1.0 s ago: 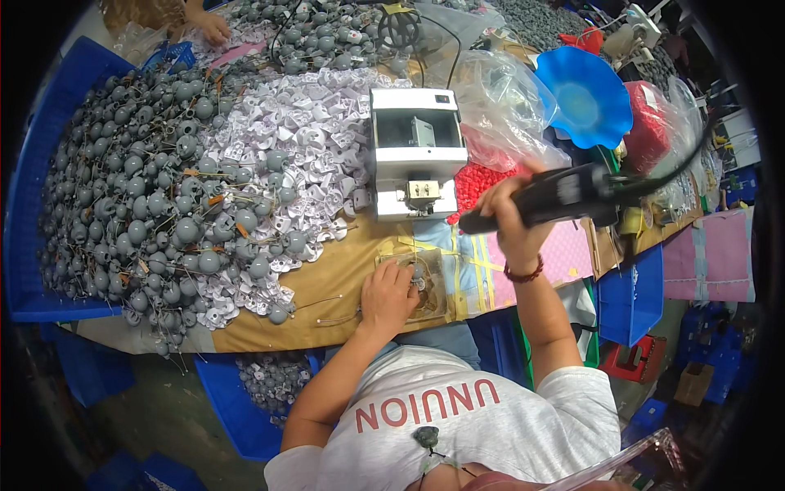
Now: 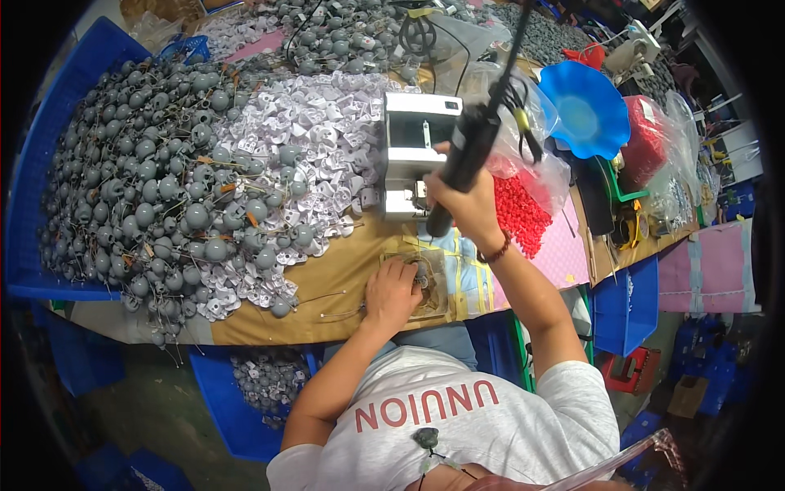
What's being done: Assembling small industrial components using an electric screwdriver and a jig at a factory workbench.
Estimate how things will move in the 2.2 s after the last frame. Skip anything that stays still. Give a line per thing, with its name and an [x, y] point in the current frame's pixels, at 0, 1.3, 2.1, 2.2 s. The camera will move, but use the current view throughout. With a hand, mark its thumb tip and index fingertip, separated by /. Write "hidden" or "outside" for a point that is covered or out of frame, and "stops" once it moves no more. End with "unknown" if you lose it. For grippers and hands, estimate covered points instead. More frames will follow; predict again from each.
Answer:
black electric screwdriver: [462, 166] [473, 266] [472, 183] [472, 183]
right hand: [426, 183]/[434, 152] [425, 281]/[440, 260] [417, 257]/[413, 252] [416, 255]/[412, 251]

